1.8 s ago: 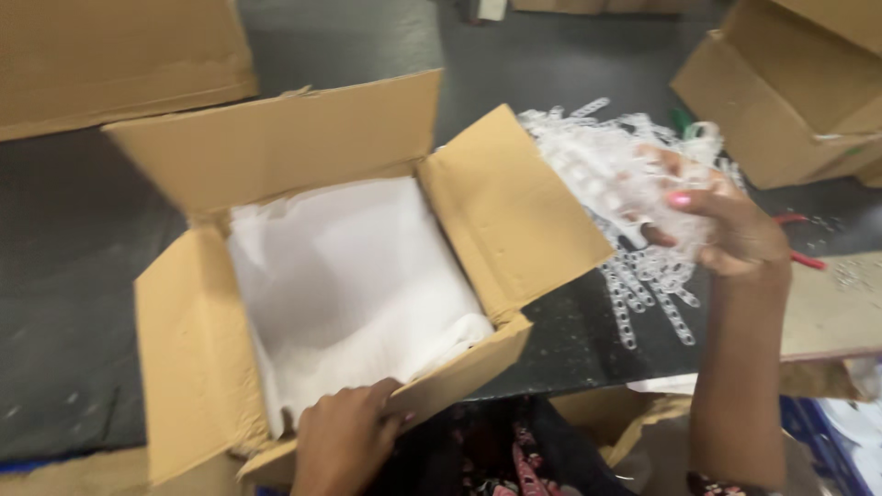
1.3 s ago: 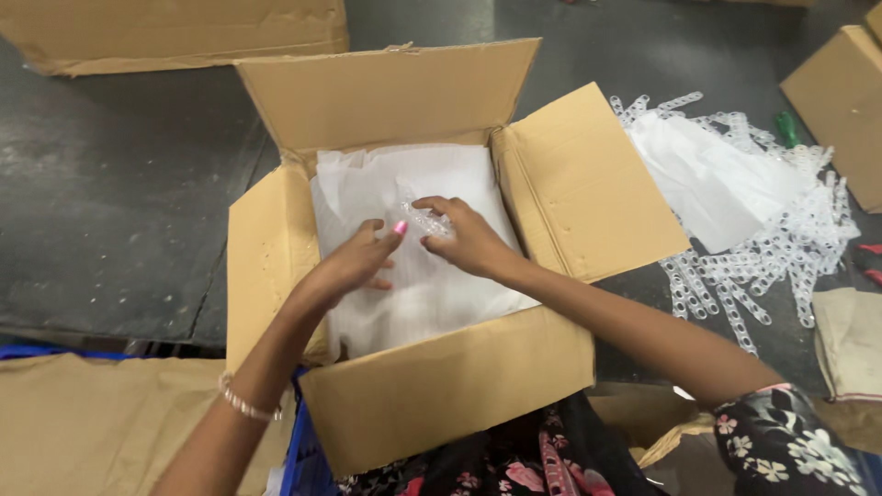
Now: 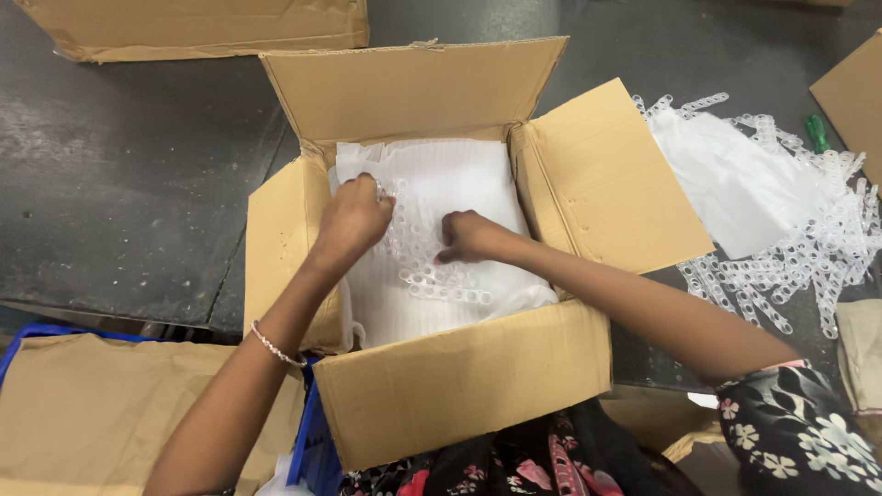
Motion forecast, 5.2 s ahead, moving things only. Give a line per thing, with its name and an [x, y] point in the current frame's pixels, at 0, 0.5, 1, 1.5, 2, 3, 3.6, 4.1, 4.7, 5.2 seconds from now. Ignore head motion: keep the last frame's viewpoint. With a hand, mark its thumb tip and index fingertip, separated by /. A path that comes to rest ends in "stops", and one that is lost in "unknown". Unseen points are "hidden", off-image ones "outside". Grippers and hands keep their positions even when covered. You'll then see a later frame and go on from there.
bunch of clear plastic strips with holes: [407, 234] [383, 172] [485, 176] [479, 179] [420, 208] [423, 190] [433, 179] [431, 169] [442, 144] [457, 151]
left hand: [389, 200]/[370, 194] [389, 168]/[359, 161] [483, 163]/[477, 154] [477, 171]/[477, 172] [416, 205]/[389, 192] [422, 162]/[412, 180] [423, 165]/[417, 174] [420, 181]/[422, 179] [449, 147]/[453, 144] [462, 156]/[464, 159]
right hand: [437, 261]/[452, 246] [490, 187]/[493, 174] [487, 173]/[495, 168] [491, 173]/[491, 176] [423, 224]/[445, 206] [426, 188]/[438, 185] [438, 185]/[445, 164] [442, 180]/[444, 160] [473, 166]/[488, 128] [464, 173]/[479, 137]

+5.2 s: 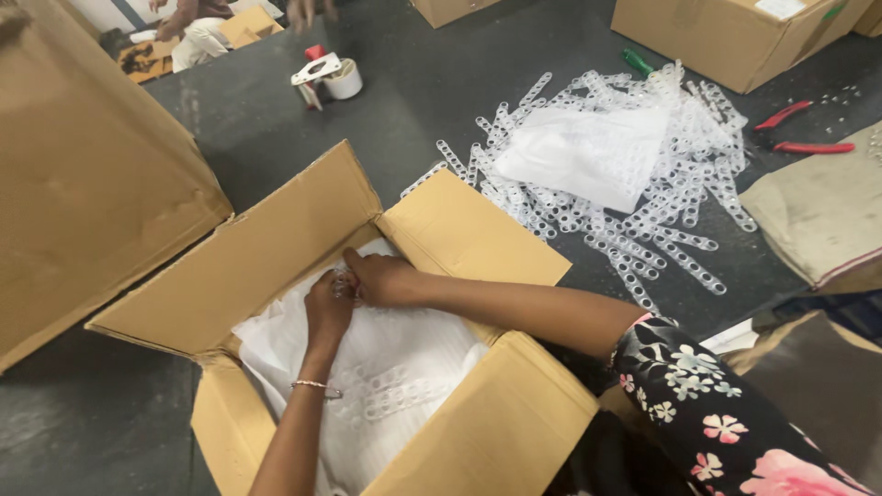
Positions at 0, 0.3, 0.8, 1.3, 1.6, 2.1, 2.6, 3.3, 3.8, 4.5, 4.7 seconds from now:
bunch of clear plastic strips with holes: [340, 284] [344, 278] [345, 278] [358, 279] [362, 283] [360, 293] [356, 288] [378, 292] stops
left hand: [350, 283]/[354, 283] [349, 281]/[355, 279] [352, 280]/[346, 276] [343, 282]/[345, 286] [349, 290]/[352, 294] [350, 289]/[346, 302] [340, 278]/[341, 292] [352, 303]/[342, 317] [349, 301]/[347, 319] [350, 307]/[340, 332] [349, 307]/[340, 331]
right hand: [357, 299]/[352, 260] [359, 292]/[358, 263] [363, 283]/[365, 276] [377, 281]/[365, 264] [378, 280]/[370, 272] [368, 323]/[383, 301] [359, 306]/[355, 288] [379, 378]/[374, 355] [374, 382]/[365, 372] [447, 317]/[439, 313] [437, 319]/[442, 317]

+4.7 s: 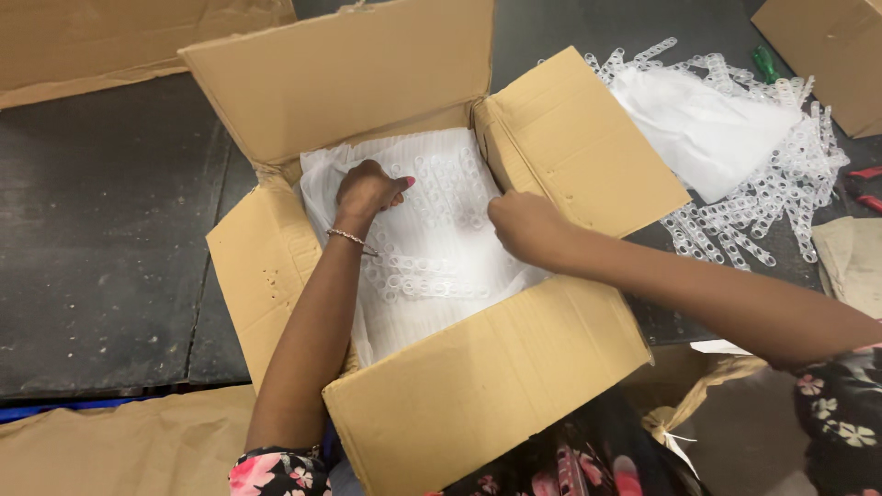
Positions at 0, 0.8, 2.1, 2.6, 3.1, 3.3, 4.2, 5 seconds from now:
left hand: [412, 182]/[394, 202] [360, 222]/[342, 221] [322, 263]/[328, 244] [322, 261]/[327, 248] [322, 262]/[329, 244] [320, 257]/[325, 234] [379, 203]/[379, 205] [297, 250]/[294, 214]
right hand: [505, 228]/[510, 228] [452, 263]/[454, 246] [384, 250]/[408, 250] [366, 193]/[384, 199] [394, 233]/[407, 217] [395, 236]/[404, 218] [415, 171]/[425, 184] [355, 208]/[368, 203]

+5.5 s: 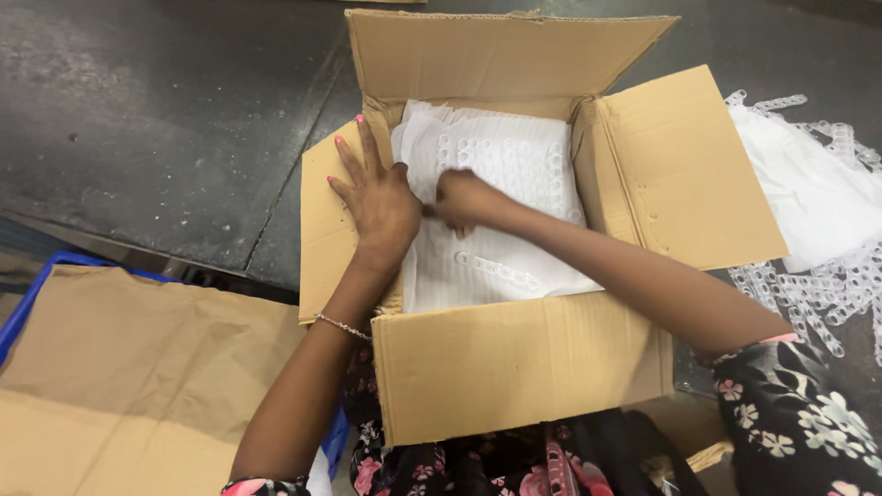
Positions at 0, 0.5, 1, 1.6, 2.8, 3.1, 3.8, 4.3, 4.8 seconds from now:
small bunch of clear plastic strips with holes: hidden hidden hidden hidden hidden hidden [779, 216] [721, 319] [730, 302]
clear plastic strip with holes: [499, 270] [499, 270] [482, 267] [412, 275] [422, 272] stops
left hand: [406, 190]/[402, 186] [400, 188]/[407, 167] [400, 190]/[400, 152] [413, 169]/[401, 156] [481, 309]/[482, 284] [482, 282]/[477, 272] [483, 282]/[477, 273] [522, 313]/[534, 260] [586, 401]/[615, 354]
right hand: [424, 210]/[453, 222] [411, 170]/[431, 161] [485, 284]/[497, 268] [418, 262]/[406, 260] [723, 290]/[796, 260] [734, 235]/[782, 205] [764, 224]/[769, 208] [706, 348]/[729, 273] [711, 311]/[746, 273]

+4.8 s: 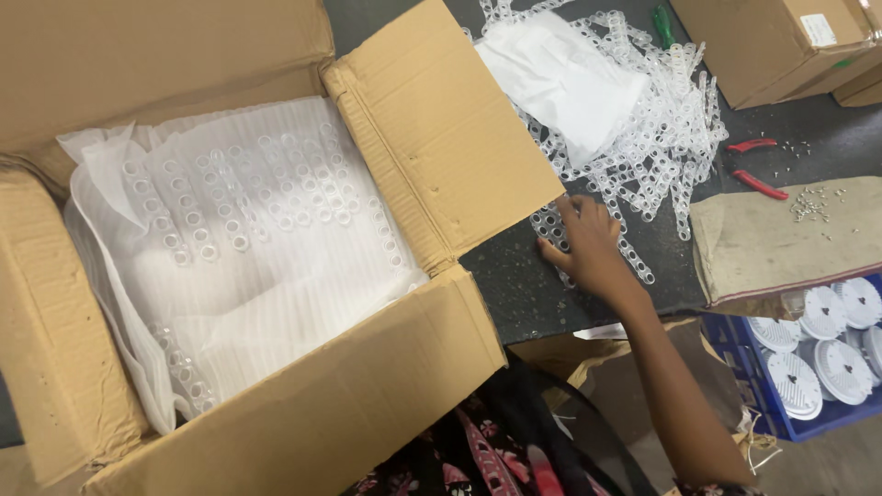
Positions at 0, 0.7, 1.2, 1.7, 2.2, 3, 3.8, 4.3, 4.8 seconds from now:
small bunch of clear plastic strips with holes: [554, 231] [556, 219] [554, 217] [618, 237] [455, 273] [66, 375] outside outside outside
clear plastic strip with holes: hidden hidden hidden hidden hidden [125, 319] [235, 332] [240, 323] [254, 304]
left hand: [389, 460]/[403, 393] [377, 422]/[378, 378] [361, 405]/[363, 369] [344, 395]/[345, 362] [409, 408]/[363, 317] [112, 407]/[106, 351] [66, 421]/[81, 408] [73, 422]/[85, 384] [48, 430]/[66, 383]
right hand: [543, 246]/[558, 198] [559, 229]/[566, 201] [555, 236]/[577, 194] [627, 220]/[593, 208] [464, 248]/[425, 233] [67, 401]/[126, 390] [223, 348]/[240, 351] [219, 352]/[258, 335] [258, 309]/[256, 304]

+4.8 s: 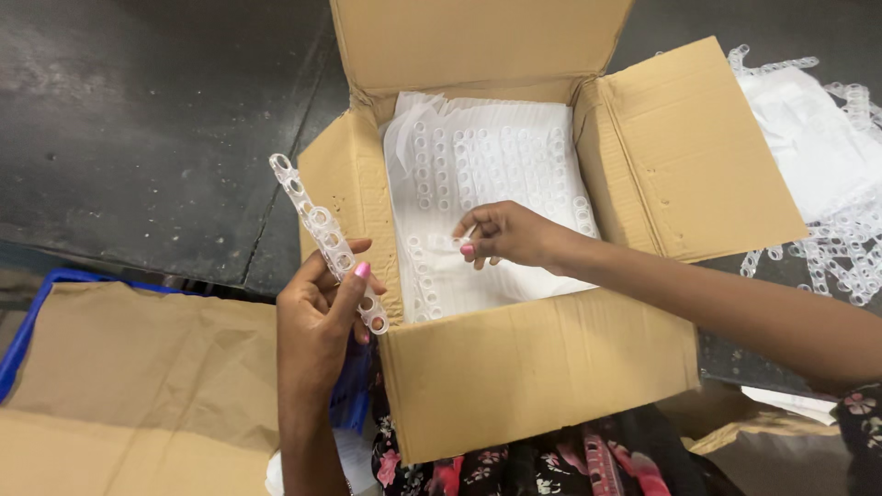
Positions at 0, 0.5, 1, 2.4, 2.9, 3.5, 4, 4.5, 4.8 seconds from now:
small bunch of clear plastic strips with holes: [328, 241] [319, 250] [353, 229] [413, 208] [467, 223] [476, 267] [528, 252] stops
clear plastic strip with holes: [458, 245] [458, 229] [441, 269] [447, 264] stops
left hand: [361, 267]/[366, 244] [353, 274]/[357, 250] [390, 259]/[392, 233] [407, 235]/[412, 245] [464, 238]/[459, 243] [463, 270]/[455, 246] [432, 281]/[438, 248] [472, 285]/[493, 238] [748, 326]/[745, 299]
right hand: [465, 249]/[460, 245] [462, 240]/[466, 243] [443, 272]/[459, 272] [468, 276]/[477, 282] [474, 192]/[467, 198] [472, 257]/[490, 252] [861, 259]/outside [800, 280]/[823, 263] [838, 283]/[835, 277]

